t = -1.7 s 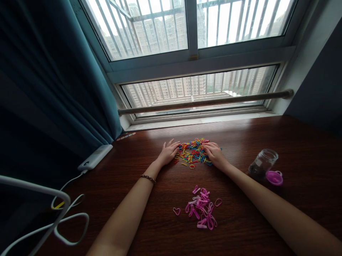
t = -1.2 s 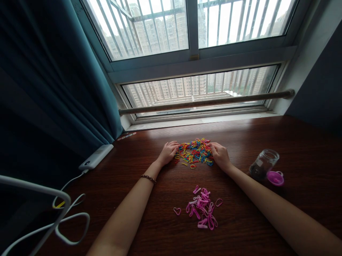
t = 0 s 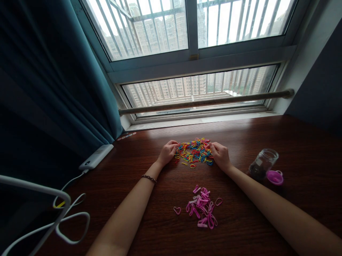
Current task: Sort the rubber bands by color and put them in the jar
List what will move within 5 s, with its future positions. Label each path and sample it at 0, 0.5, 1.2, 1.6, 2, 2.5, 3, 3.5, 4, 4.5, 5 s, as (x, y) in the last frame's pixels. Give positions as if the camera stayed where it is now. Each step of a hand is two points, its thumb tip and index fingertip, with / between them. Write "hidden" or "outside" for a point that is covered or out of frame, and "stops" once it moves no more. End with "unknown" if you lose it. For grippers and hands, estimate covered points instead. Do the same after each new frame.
left hand: (177, 146)/(181, 147) (170, 141)/(174, 144) (205, 174)/(197, 181) (200, 160)/(198, 168) (175, 143)/(178, 145) (187, 151)/(190, 145) (186, 151)/(190, 147) (188, 152)/(190, 153) (189, 153)/(193, 149) (184, 149)/(188, 148) (184, 149)/(184, 147)
right hand: (211, 144)/(207, 149) (197, 173)/(198, 184) (207, 145)/(205, 153) (207, 145)/(204, 151) (194, 158)/(190, 152) (192, 155)/(194, 154) (194, 153)/(192, 151) (199, 144)/(193, 142) (200, 143)/(199, 143) stops

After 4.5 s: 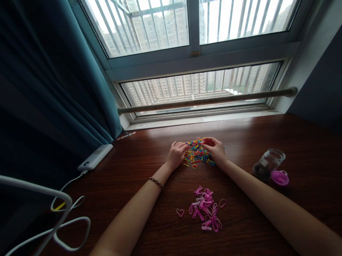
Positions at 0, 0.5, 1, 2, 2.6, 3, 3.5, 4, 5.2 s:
light pink rubber band: hidden hidden hidden (188, 157) (200, 173) stops
left hand: (186, 149)/(190, 148) (185, 148)/(186, 147) (183, 145)/(184, 144) (194, 157)/(198, 157) (189, 147)/(188, 145) (188, 149)/(191, 144) (192, 155)/(194, 152) (187, 154)/(189, 153) (191, 152)/(189, 153)
right hand: (202, 144)/(203, 140) (202, 144)/(203, 141) (202, 145)/(202, 142) (215, 135)/(212, 137) (197, 154)/(194, 147) (194, 161)/(190, 162) (202, 145)/(200, 148) (198, 149)/(194, 151) (204, 142)/(202, 145)

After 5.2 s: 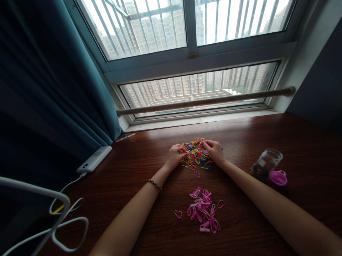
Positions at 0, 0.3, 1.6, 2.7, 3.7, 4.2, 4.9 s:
pink rubber band: (202, 144) (196, 157) (204, 184) stops
left hand: (189, 153)/(187, 154) (188, 150)/(188, 151) (191, 156)/(194, 156) (189, 152)/(193, 149) (183, 149)/(182, 144) (184, 149)/(183, 148) (180, 146)/(182, 146)
right hand: (202, 142)/(200, 146) (199, 159)/(197, 159) (206, 141)/(203, 141) (207, 144)/(206, 145) (207, 143)/(205, 143) (207, 144)/(205, 143) (197, 151)/(196, 149)

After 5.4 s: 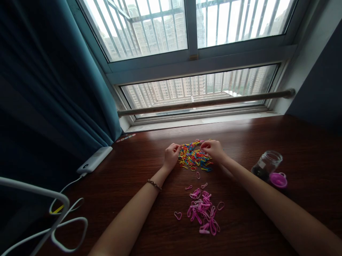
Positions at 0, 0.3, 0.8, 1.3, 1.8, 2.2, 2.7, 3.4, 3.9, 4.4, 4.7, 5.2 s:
left hand: (182, 146)/(182, 150) (190, 152)/(185, 163) (194, 157)/(192, 166) (185, 153)/(188, 153) (192, 156)/(192, 155) (192, 156)/(193, 156) (189, 156)/(190, 157) (186, 150)/(187, 150) (208, 179)/(200, 182) (184, 149)/(185, 151) (184, 148)/(184, 143) (184, 147)/(187, 147)
right hand: (202, 149)/(200, 150) (203, 151)/(202, 151) (204, 147)/(204, 149) (197, 172)/(193, 172) (200, 150)/(199, 151) (200, 150)/(199, 151) (200, 150)/(199, 152) (203, 145)/(202, 146) (202, 139)/(197, 138) (200, 142)/(196, 144) stops

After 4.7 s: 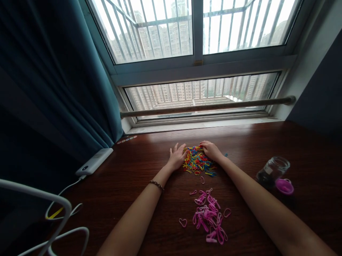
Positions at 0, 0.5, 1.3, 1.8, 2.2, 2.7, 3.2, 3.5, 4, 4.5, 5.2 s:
dark pink rubber band: hidden hidden (178, 151) (180, 152) (180, 150) (188, 151) (223, 201) stops
left hand: (188, 152)/(188, 146) (188, 151)/(191, 151) (183, 150)/(182, 148) (182, 150)/(183, 151) (181, 149)/(182, 148) (189, 151)/(190, 151) (212, 179)/(207, 180) (188, 153)/(188, 148) (190, 154)/(192, 151) (185, 151)/(187, 149) (203, 172)/(206, 169)
right hand: (203, 147)/(198, 147) (205, 148)/(200, 149) (204, 148)/(200, 148) (202, 143)/(200, 143) (204, 188)/(200, 187) (210, 144)/(206, 144) (208, 146)/(205, 145) (208, 146)/(207, 148) (203, 142)/(204, 143) (208, 175)/(199, 178) (200, 149)/(195, 147)

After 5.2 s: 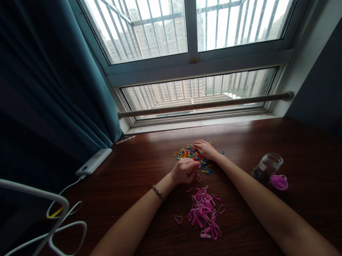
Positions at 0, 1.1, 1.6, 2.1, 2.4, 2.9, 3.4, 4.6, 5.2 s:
pink rubber band: (198, 166) (217, 193) stops
left hand: (198, 170)/(202, 167) (192, 155)/(195, 150) (190, 152)/(190, 149) (192, 155)/(195, 149) (192, 155)/(194, 149) (192, 155)/(194, 149) (192, 154)/(192, 149) (200, 185)/(197, 180) (192, 155)/(190, 157)
right hand: (197, 148)/(192, 145) (203, 163)/(200, 171) (201, 163)/(197, 169) (201, 164)/(195, 170) (201, 163)/(196, 169) (198, 142)/(195, 143) (200, 142)/(201, 149) (195, 148)/(192, 149) (200, 138)/(197, 143)

